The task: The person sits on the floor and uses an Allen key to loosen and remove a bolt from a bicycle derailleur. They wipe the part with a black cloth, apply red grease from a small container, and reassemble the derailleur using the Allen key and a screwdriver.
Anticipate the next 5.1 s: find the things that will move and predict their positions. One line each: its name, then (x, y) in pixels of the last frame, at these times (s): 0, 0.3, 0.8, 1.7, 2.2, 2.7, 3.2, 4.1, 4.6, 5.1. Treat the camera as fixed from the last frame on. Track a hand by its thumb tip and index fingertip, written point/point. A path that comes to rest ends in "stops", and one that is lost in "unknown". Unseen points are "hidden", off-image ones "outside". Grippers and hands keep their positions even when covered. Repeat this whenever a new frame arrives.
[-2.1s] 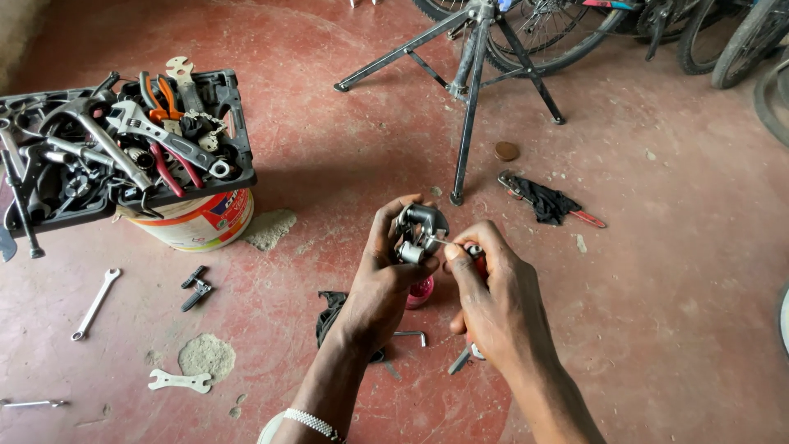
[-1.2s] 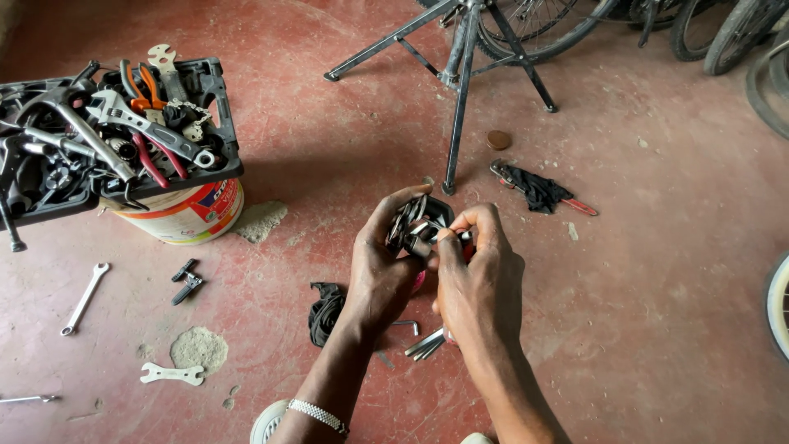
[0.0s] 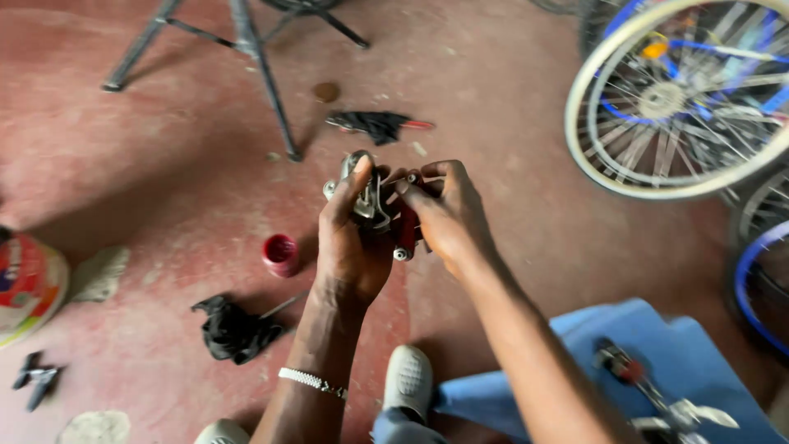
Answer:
silver and black bicycle derailleur: (361, 195) (537, 255) (542, 300) (552, 305) (582, 317) (594, 314) (605, 326) (644, 336) (593, 252) (377, 204)
red folding multi-tool: (407, 222) (601, 296) (614, 337) (633, 341) (672, 350) (678, 350) (660, 373) (680, 379) (680, 379) hidden
Allen key set in red holder: (624, 366) (624, 366) (615, 352) (646, 329) (633, 327) (654, 342) (667, 350) (682, 379) (677, 356) hidden
small silver Allen key: hidden hidden hidden hidden hidden hidden (638, 318) (645, 305) (647, 221) (401, 155)
left hand: (362, 163)/(382, 174) (550, 227)/(554, 251) (574, 277)/(559, 287) (573, 290)/(581, 289) (603, 317)/(608, 300) (621, 309)/(627, 306) (639, 346)/(627, 336) (697, 359)/(662, 339) (628, 245)/(623, 241) (411, 231)/(383, 159)
right hand: (401, 181)/(420, 178) (560, 251)/(560, 245) (599, 354)/(600, 334) (617, 332)/(635, 322) (622, 322)/(627, 311) (630, 317)/(628, 307) (635, 304)/(634, 296) (647, 278)/(645, 282) (689, 195)/(695, 190) (424, 128)/(433, 118)

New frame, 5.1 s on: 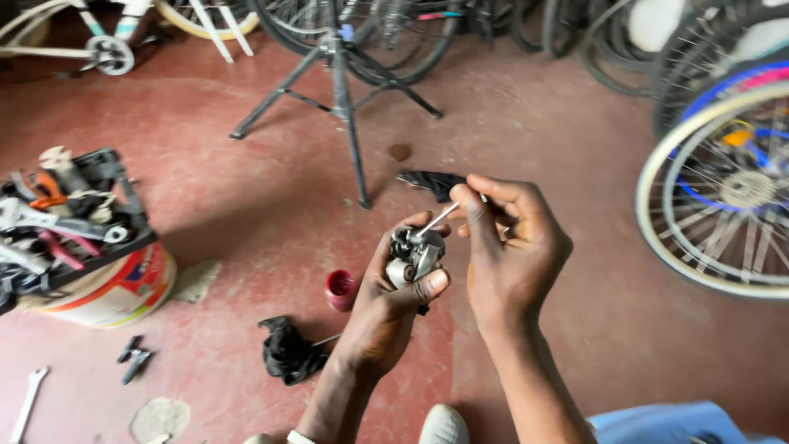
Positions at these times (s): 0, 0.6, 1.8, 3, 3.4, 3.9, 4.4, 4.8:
silver and black bicycle derailleur: (415, 255) (358, 246) (329, 248) (330, 237) (321, 233) (339, 233) (329, 245) (320, 247)
small silver Allen key: (440, 217) (354, 226) (321, 236) (338, 218) (328, 216) (370, 209) hidden hidden
left hand: (443, 283)/(424, 216) (392, 267)/(356, 217) (365, 263)/(328, 220) (351, 254)/(315, 232) (328, 244)/(317, 211) (335, 248)/(331, 204) (274, 230)/(333, 246) (287, 237)/(316, 235)
right hand: (462, 197)/(470, 189) (374, 215)/(378, 218) (349, 241)/(332, 218) (354, 213)/(345, 195) (348, 215)/(343, 190) (387, 196)/(385, 182) (329, 262)/(346, 235) (311, 262)/(336, 253)

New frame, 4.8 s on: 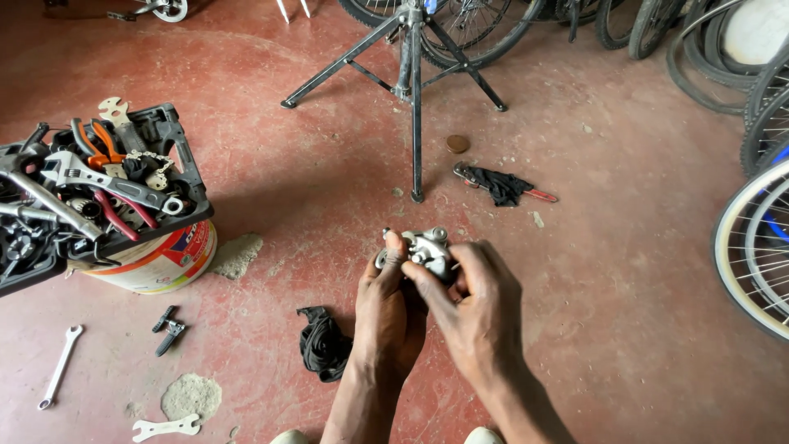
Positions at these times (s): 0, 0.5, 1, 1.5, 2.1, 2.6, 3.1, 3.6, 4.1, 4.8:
silver and black bicycle derailleur: (422, 257) (411, 283) (406, 284) (401, 280) (389, 285) (405, 279) (396, 274) (372, 243) (387, 240) (392, 244)
small silver Allen key: hidden hidden hidden hidden hidden hidden (454, 289) (444, 234) (413, 220) (405, 235)
left hand: (386, 239)/(415, 240) (398, 252)/(406, 258) (404, 257)/(417, 262) (377, 237)/(395, 249) (339, 221)/(379, 227) (377, 230)/(403, 259) (356, 238)/(397, 242) (336, 230)/(371, 224) (349, 217)/(383, 215) (333, 217)/(402, 218)
right hand: (412, 274)/(441, 268) (417, 260)/(424, 264) (402, 274)/(412, 260) (417, 285)/(417, 253) (412, 315)/(407, 274) (422, 300)/(413, 257) (423, 290)/(420, 249) (433, 200)/(423, 177) (409, 198)/(401, 187) (409, 211)/(398, 212)

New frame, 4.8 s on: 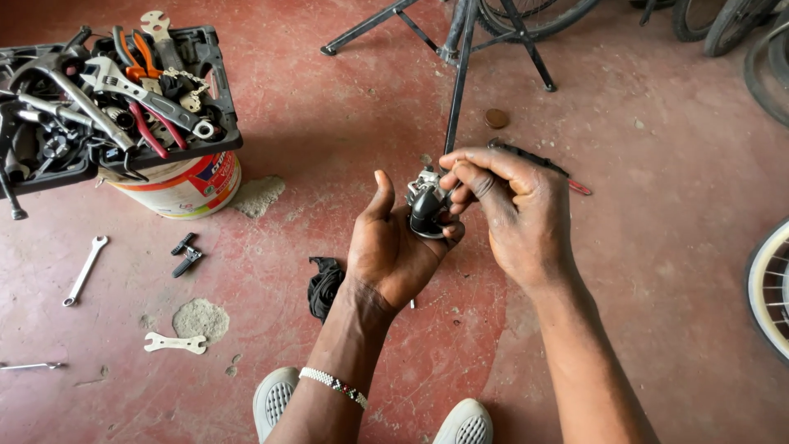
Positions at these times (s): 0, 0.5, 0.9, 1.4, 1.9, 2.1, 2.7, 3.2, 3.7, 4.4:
silver and black bicycle derailleur: (428, 202) (424, 202) (425, 203) (415, 199) (415, 197) (408, 199) (411, 204) (414, 207) (408, 198) (399, 196)
small silver Allen key: (449, 191) (448, 193) (444, 192) (433, 194) (445, 178) (445, 185) (445, 204) (443, 208) (443, 201) (433, 195)
left hand: (370, 163)/(444, 176) (363, 163)/(444, 175) (393, 166)/(423, 179) (395, 177)/(419, 174) (395, 185)/(414, 183) (388, 184)/(410, 180) (393, 187)/(414, 188) (399, 191)/(417, 193) (391, 184)/(407, 184) (379, 181)/(401, 181)
right hand: (459, 165)/(446, 165) (456, 164)/(445, 165) (448, 161)/(437, 147) (439, 180)/(425, 169) (463, 151)/(451, 145) (484, 157)/(467, 138) (436, 203)/(428, 210) (440, 207)/(444, 193) (440, 207)/(429, 191) (450, 205)/(424, 180)

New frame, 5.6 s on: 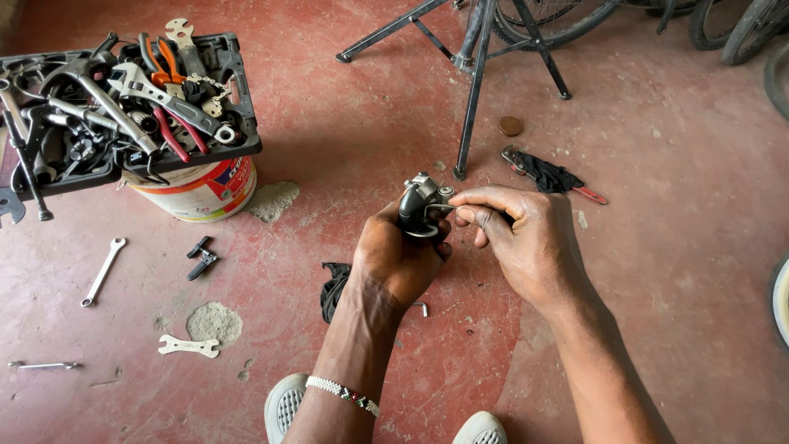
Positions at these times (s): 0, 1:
silver and black bicycle derailleur: (423, 206) (399, 199)
small silver Allen key: (441, 206) (427, 214)
left hand: (408, 189)/(426, 192) (377, 182)/(397, 186)
right hand: (464, 212)/(451, 208) (441, 232)/(435, 229)

